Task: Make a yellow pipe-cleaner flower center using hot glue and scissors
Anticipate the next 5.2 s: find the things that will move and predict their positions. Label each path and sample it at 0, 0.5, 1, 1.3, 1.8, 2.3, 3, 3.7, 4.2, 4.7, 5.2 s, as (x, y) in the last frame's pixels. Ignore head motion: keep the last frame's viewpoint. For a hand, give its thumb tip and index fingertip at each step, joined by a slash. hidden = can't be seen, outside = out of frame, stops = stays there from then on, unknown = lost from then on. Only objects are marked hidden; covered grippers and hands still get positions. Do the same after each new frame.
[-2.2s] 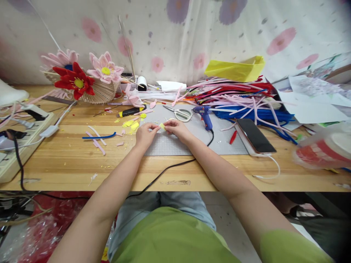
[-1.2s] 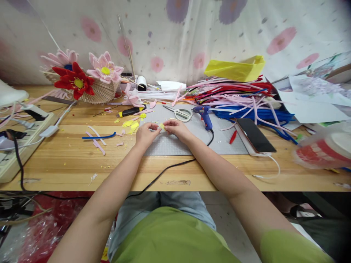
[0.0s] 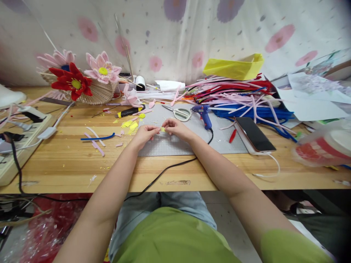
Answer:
right hand: (165, 131)/(163, 127) (161, 129)/(163, 123) (161, 128)/(165, 123) (161, 128)/(164, 123) (161, 128)/(164, 122) (159, 129)/(163, 122) (158, 128)/(163, 122) (159, 126)/(164, 122) (161, 124)/(165, 120) (160, 125)/(164, 119) (159, 128)/(164, 120)

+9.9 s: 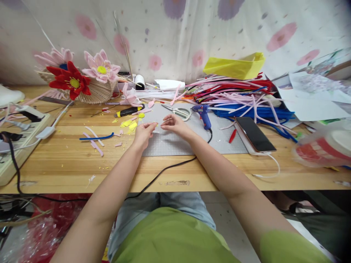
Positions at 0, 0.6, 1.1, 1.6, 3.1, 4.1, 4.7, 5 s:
yellow pipe-cleaner flower center: (157, 123) (156, 124) (156, 124) (155, 126) (156, 127) (149, 121) stops
blue hot glue gun: (202, 113) (203, 111) (181, 123) (178, 125) (177, 126) (199, 111) (205, 110) (205, 111)
left hand: (159, 123)/(158, 125) (157, 124)/(156, 125) (156, 125)/(155, 126) (156, 125)/(155, 126) (157, 125)/(155, 127) (151, 119)/(148, 121) (147, 118)/(146, 121) (147, 119)/(148, 120)
right hand: (162, 129)/(165, 121) (197, 118)/(203, 118) (175, 127)/(178, 129) (172, 131)/(172, 129) (172, 132)/(173, 131) (191, 114)/(195, 121) (199, 114)/(204, 114) (202, 116)/(210, 114)

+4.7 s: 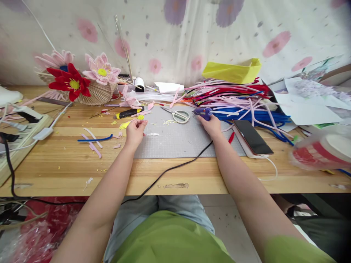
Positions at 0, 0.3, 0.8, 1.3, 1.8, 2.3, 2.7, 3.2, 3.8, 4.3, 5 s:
yellow pipe-cleaner flower center: (146, 122) (146, 121) (150, 124) (155, 128) (157, 129) (157, 127) (142, 123) (145, 122) (153, 125) stops
left hand: (146, 121)/(145, 123) (147, 121)/(147, 122) (153, 123)/(150, 126) (156, 128)/(153, 130) (160, 132)/(156, 132) (154, 128)/(154, 130) (141, 123)/(140, 125) (144, 123)/(146, 123) (152, 128)/(152, 130) (155, 130)/(153, 128) (152, 127)/(152, 128)
right hand: (198, 116)/(202, 117) (201, 119)/(208, 117) (195, 132)/(208, 136) (166, 128)/(171, 130) (156, 127)/(158, 130) (158, 122)/(160, 125) (156, 124)/(153, 120) (156, 127)/(154, 121) (153, 124)/(155, 119) (153, 124)/(156, 118) (162, 118)/(164, 114)

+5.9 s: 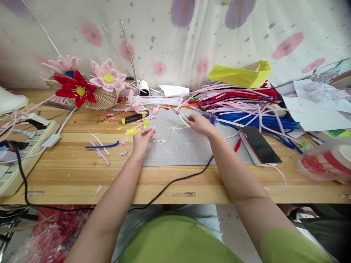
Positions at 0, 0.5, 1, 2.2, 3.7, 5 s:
yellow pipe-cleaner flower center: (154, 128) (149, 127) (149, 127) (148, 127) (177, 131) hidden
white-handled scissors: (184, 119) (169, 130) (165, 131) (166, 130) (185, 123) (187, 123)
left hand: (155, 128)/(154, 130) (150, 125)/(149, 127) (150, 125)/(149, 127) (150, 126)/(148, 128) (176, 134)/(175, 129) (169, 116)/(170, 117)
right hand: (186, 122)/(186, 123) (166, 137)/(170, 130) (159, 137)/(169, 137) (158, 135)/(169, 135) (188, 127)/(188, 123) (188, 127)/(190, 124)

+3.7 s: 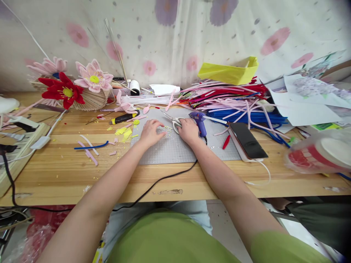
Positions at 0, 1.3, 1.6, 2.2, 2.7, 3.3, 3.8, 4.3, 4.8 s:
small bunch of white sticks: (150, 140) (150, 140) (151, 139) (147, 116) (151, 113) stops
thin white stem: hidden hidden hidden hidden hidden hidden (147, 107) (142, 121) (136, 118)
left hand: (165, 133)/(164, 128) (159, 116)/(160, 116) (155, 135)/(151, 132) (145, 118)/(145, 118) (148, 112)/(150, 112) (147, 115)/(152, 108) (146, 109)/(147, 105) (143, 124)/(139, 125) (135, 120)/(135, 117)

